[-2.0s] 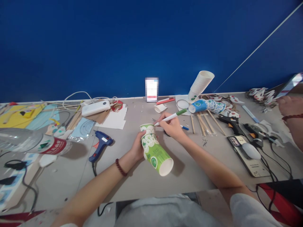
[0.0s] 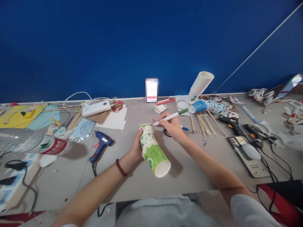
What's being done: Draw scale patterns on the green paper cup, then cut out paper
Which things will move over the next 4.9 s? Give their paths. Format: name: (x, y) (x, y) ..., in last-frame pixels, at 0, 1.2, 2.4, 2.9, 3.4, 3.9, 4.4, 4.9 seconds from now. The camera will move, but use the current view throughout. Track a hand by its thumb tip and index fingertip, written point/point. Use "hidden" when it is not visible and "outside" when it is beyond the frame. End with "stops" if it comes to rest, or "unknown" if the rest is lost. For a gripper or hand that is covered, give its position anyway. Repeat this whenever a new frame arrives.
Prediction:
green decorated paper cup stack: (153, 151) (152, 149) (146, 153) stops
left hand: (143, 128)/(153, 132) (146, 128)/(156, 132) (150, 132)/(156, 138) stops
right hand: (159, 121)/(159, 122) (160, 120)/(162, 121) (158, 124)/(158, 124) (157, 126)/(155, 126) (158, 127)/(156, 127) stops

